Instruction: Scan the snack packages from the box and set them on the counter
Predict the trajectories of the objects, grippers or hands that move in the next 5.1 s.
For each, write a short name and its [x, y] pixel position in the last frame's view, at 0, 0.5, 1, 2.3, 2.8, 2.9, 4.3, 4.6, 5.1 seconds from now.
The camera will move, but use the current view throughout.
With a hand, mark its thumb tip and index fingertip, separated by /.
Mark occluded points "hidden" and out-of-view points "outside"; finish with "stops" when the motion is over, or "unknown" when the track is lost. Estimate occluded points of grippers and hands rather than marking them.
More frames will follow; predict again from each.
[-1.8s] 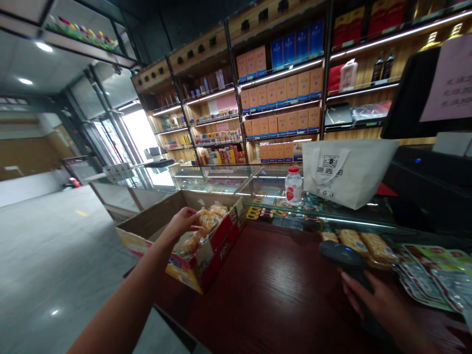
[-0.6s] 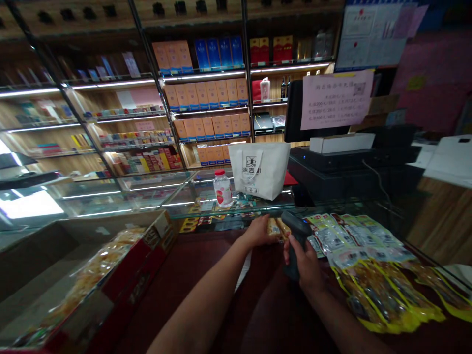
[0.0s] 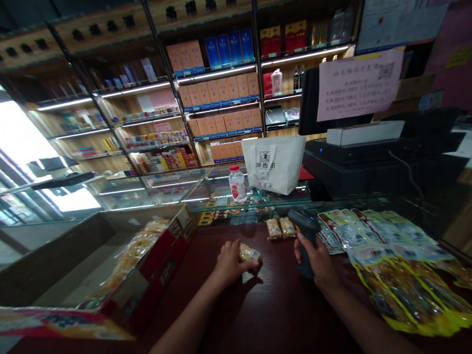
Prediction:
dark handheld barcode scanner: [306, 234] [285, 250] [282, 251] [278, 251] [278, 252] [278, 252] [287, 248] [294, 240] [299, 236]
clear-wrapped golden snack cake: [249, 256] [254, 255] [253, 253] [238, 236] [238, 237] [239, 237] [160, 223] [164, 219] [164, 219]
left hand: [253, 261]/[242, 240] [246, 258]/[243, 254] [247, 252]/[242, 249] [233, 240]/[228, 236] [233, 241]/[228, 237] [233, 240]/[227, 237] [163, 211]/[149, 214] [213, 202]/[217, 200] [279, 238]/[276, 218]
right hand: [298, 233]/[297, 237] [275, 251]/[276, 254] [275, 252]/[272, 252] [275, 262]/[274, 255] [275, 263]/[274, 258] [275, 262]/[275, 259] [279, 254]/[282, 259] [285, 243]/[288, 250] [290, 236]/[292, 242]

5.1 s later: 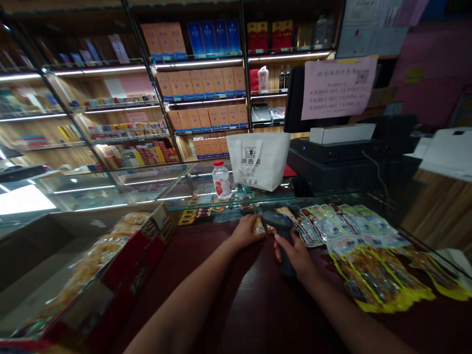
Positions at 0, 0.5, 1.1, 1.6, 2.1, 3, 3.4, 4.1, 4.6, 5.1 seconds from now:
dark handheld barcode scanner: [283, 233] [278, 237] [264, 251] [267, 245] [263, 251] [267, 252] [266, 250] [276, 241] [290, 230] [285, 232]
clear-wrapped golden snack cake: [260, 226] [232, 255] [232, 256] [220, 244] [217, 241] [195, 236] [96, 217] hidden hidden hidden
clear-wrapped golden snack cake: [271, 225] [271, 225] [271, 225] [271, 225] [271, 225] [271, 225] [271, 225] [272, 224] [272, 224] [232, 251]
left hand: [263, 236]/[261, 216] [233, 268]/[225, 244] [237, 269]/[228, 250] [216, 248]/[212, 244] [212, 246]/[208, 242] [196, 246]/[193, 241] [100, 211]/[90, 213] [162, 209]/[161, 201] [278, 234]/[274, 214] [240, 260]/[229, 236]
right hand: [275, 233]/[276, 240] [271, 239]/[271, 241] [258, 254]/[256, 255] [260, 255]/[261, 256] [258, 263]/[263, 268] [262, 267]/[267, 274] [262, 264]/[266, 274] [269, 244]/[268, 247] [283, 231]/[282, 236] [277, 234]/[276, 234]

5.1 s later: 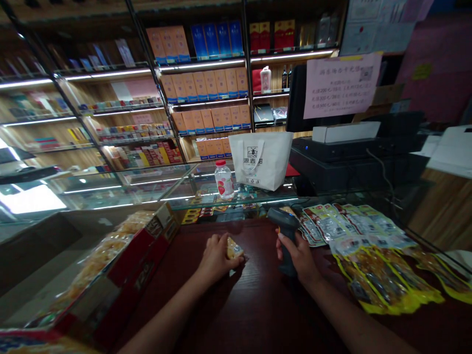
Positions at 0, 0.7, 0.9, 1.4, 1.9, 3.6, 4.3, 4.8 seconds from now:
dark handheld barcode scanner: [287, 231] [272, 238] [274, 234] [266, 245] [262, 250] [274, 240] [280, 230] [278, 233]
clear-wrapped golden snack cake: [234, 250] [230, 249] [226, 239] [222, 238] [222, 237] hidden hidden hidden
clear-wrapped golden snack cake: [289, 212] [289, 212] [289, 212] [289, 212] [289, 212] [289, 212] [289, 212] [279, 212]
left hand: [242, 259]/[231, 235] [226, 249]/[221, 245] [219, 242]/[216, 239] [214, 243]/[212, 240] [214, 243]/[212, 240] [209, 244]/[208, 244] [286, 224]/[280, 213] unknown
right hand: [279, 233]/[278, 232] [265, 243]/[265, 243] [269, 239]/[268, 239] [262, 254]/[265, 263] [259, 261]/[265, 268] [268, 240]/[267, 247] [275, 234]/[272, 236] [273, 238]/[270, 238]

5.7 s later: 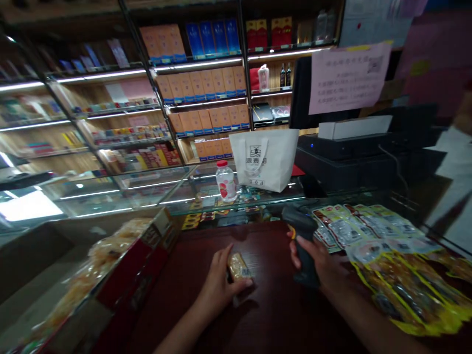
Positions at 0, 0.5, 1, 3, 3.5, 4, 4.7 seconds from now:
dark handheld barcode scanner: [302, 236] [284, 249] [276, 255] [280, 256] [296, 239] [293, 237] [286, 245]
clear-wrapped golden snack cake: [239, 267] [238, 273] [233, 257] hidden hidden hidden hidden
clear-wrapped golden snack cake: [296, 228] [296, 228] [296, 228] [296, 228] hidden hidden [261, 250]
left hand: [245, 278]/[235, 245] [224, 273]/[227, 272] [217, 258]/[218, 261] unknown
right hand: [298, 234]/[291, 234] [277, 255]/[276, 257] [272, 264]/[277, 272] [275, 262]/[276, 267] [291, 240]/[283, 242] [290, 240]/[284, 244] [279, 250]/[276, 248]

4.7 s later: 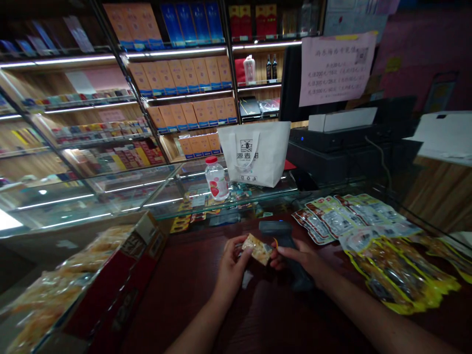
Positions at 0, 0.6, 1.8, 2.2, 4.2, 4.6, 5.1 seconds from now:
dark handheld barcode scanner: [284, 242] [280, 245] [288, 244] [289, 249] hidden [280, 250] [286, 243]
clear-wrapped golden snack cake: [258, 250] [241, 240] [157, 254] outside hidden hidden hidden
yellow-edged vacuum meat snack pouch: hidden hidden hidden hidden [295, 271] [265, 307] [274, 298]
left hand: [254, 251]/[248, 240] [234, 240]/[229, 236] [137, 266]/[136, 255] outside [267, 245]/[260, 252] [245, 265]/[238, 273] [265, 286]/[260, 277]
right hand: [277, 248]/[273, 246] [275, 251]/[276, 254] stops

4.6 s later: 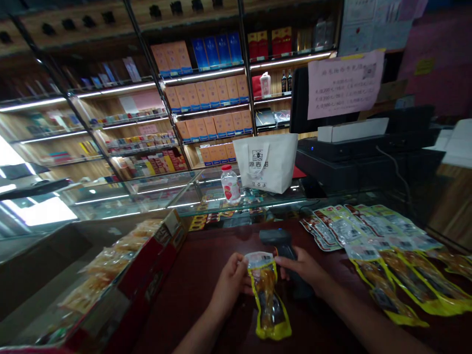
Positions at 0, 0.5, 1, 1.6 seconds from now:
dark handheld barcode scanner: [283, 248] [290, 242] [293, 237] [282, 245]
yellow-edged vacuum meat snack pouch: [267, 294] [275, 287] [262, 264] [242, 249]
left hand: [251, 256]/[246, 264] [267, 274]/[264, 269] [259, 267]/[260, 267] [242, 251]/[242, 250]
right hand: [274, 256]/[276, 256] [280, 251]/[281, 252] [282, 243]/[284, 246] [278, 252]/[280, 262]

